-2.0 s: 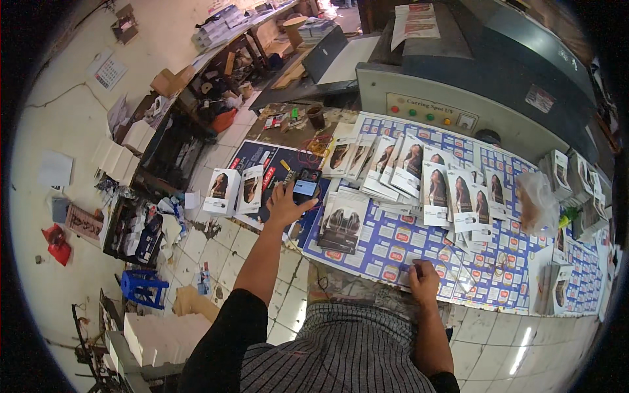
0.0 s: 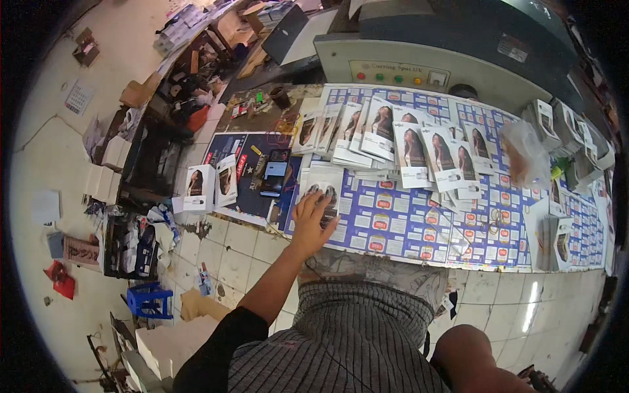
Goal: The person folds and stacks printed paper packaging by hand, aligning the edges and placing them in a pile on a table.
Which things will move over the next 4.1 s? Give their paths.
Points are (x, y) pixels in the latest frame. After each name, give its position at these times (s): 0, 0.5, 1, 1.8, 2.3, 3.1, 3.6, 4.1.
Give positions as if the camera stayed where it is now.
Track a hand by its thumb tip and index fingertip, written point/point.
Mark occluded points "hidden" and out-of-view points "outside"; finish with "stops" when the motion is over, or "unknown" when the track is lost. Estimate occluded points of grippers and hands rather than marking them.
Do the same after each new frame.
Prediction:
printed headphone leaflet: (320, 199) (357, 228) (370, 232) (363, 220) (365, 221) (395, 226) (395, 225) (375, 219)
left hand: (335, 219)/(326, 196) (360, 259)/(356, 226) (370, 266)/(370, 230) (348, 214)/(370, 206) (325, 203)/(368, 200) (378, 241)/(388, 219) (395, 252)/(399, 224) (369, 224)/(368, 202)

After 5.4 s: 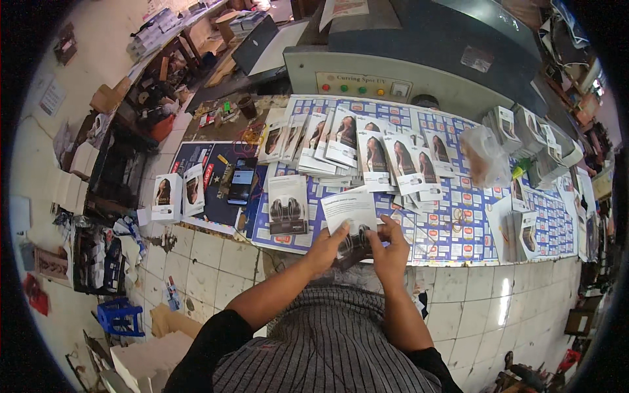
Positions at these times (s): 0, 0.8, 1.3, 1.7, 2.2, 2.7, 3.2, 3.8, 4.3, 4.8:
printed headphone leaflet: (352, 225) (362, 243) (361, 231) (361, 232) (363, 230) (359, 231) (349, 227) stops
left hand: (345, 221)/(356, 216) (325, 214)/(362, 217) (342, 230)/(331, 215) (355, 240)/(362, 218) (364, 245)/(365, 217) (361, 246)/(365, 219) (328, 237)/(330, 216) (332, 230)/(335, 211) (336, 241)/(338, 216) unknown
right hand: (369, 231)/(379, 217) (363, 249)/(362, 227) (383, 235)/(389, 222) (384, 238)/(390, 221) (390, 225)/(381, 228) (373, 233)/(377, 217) (354, 233)/(361, 210) (350, 237)/(357, 213) stops

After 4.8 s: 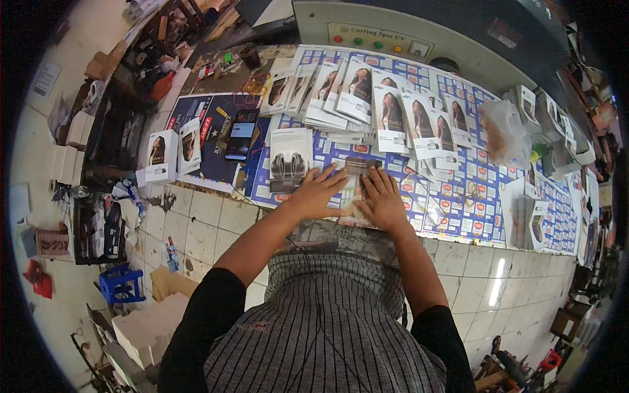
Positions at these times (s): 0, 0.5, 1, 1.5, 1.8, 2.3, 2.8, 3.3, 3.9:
printed headphone leaflet: (356, 191) (355, 191) (357, 192) (356, 191) (357, 192) (356, 192) (355, 192) (357, 190) (445, 137)
right hand: (358, 199)/(366, 175) (358, 199)/(367, 173) (362, 198)/(370, 174) (405, 204)/(420, 187) (385, 218)/(389, 196) (403, 176)/(396, 156) (398, 213)/(384, 200) (404, 200)/(412, 184) (433, 146)/(440, 127)

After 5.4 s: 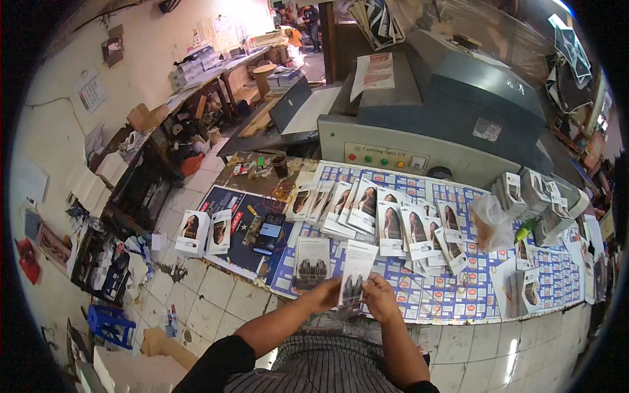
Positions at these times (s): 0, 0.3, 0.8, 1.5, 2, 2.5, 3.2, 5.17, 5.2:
printed headphone leaflet: (356, 277) (362, 284) (372, 290) (371, 288) (370, 290) (363, 288) (359, 288) stops
left hand: (341, 269)/(357, 276) (346, 276)/(347, 273) (367, 295)/(371, 274) (369, 305)/(374, 280) (366, 308)/(373, 280) (349, 287)/(351, 268) (348, 296)/(352, 274) (348, 306)/(351, 270) (348, 306)/(351, 271)
right hand: (365, 281)/(363, 272) (389, 285)/(393, 279) (395, 295)/(402, 287) (393, 297)/(396, 286) (392, 290)/(384, 288) (366, 299)/(373, 279) (357, 298)/(364, 279) (362, 296)/(369, 276) (364, 296)/(370, 276)

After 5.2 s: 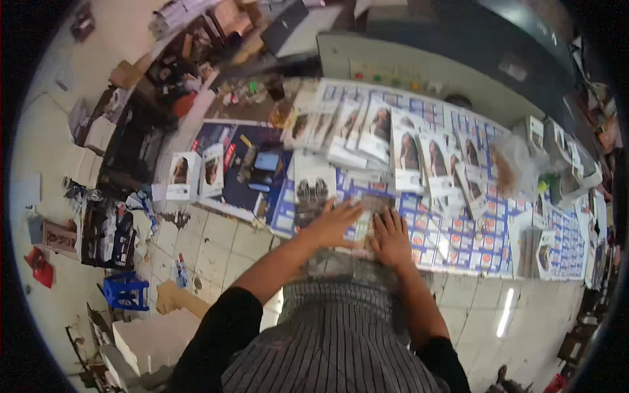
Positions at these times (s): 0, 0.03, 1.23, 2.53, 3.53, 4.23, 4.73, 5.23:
printed headphone leaflet: (367, 226) (366, 225) (370, 227) (373, 221) (450, 178) stops
printed headphone leaflet: (313, 185) (313, 185) (313, 185) (313, 185) (340, 207) (360, 211) (376, 230) (383, 231)
left hand: (355, 246)/(358, 204) (356, 247)/(359, 206) (350, 246)/(364, 213) (349, 237)/(353, 203) (354, 265)/(351, 234) (325, 203)/(337, 198) (358, 226)/(357, 200) (381, 247)/(384, 218)
right hand: (371, 235)/(378, 212) (373, 235)/(380, 212) (406, 214)/(401, 197) (381, 233)/(387, 219) (357, 225)/(365, 214) (378, 225)/(377, 226) (402, 243)/(407, 238) (413, 238)/(408, 233)

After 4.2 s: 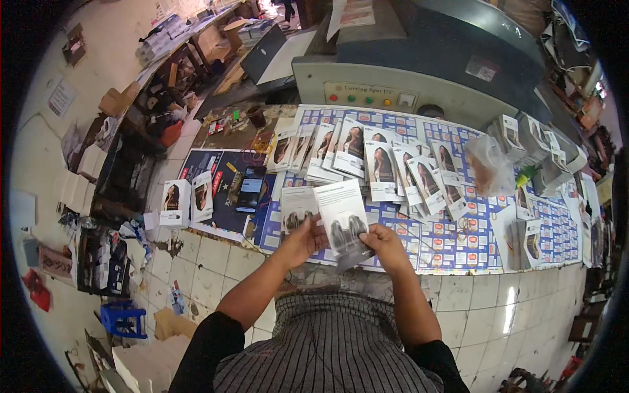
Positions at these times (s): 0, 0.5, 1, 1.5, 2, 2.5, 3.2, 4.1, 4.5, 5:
printed headphone leaflet: (344, 223) (362, 241) (369, 242) (359, 241) stops
left hand: (311, 218)/(323, 213) (346, 239)/(342, 214) (369, 257)/(369, 229) (352, 248)/(359, 225) (344, 249)/(349, 225) (344, 240)/(348, 219) (346, 246)/(350, 224) (344, 254)/(351, 224) stops
right hand: (362, 235)/(362, 236) (389, 252)/(394, 248) (399, 246)/(393, 242) (363, 248)/(369, 228) (360, 246)/(367, 223) (358, 240)/(366, 220) stops

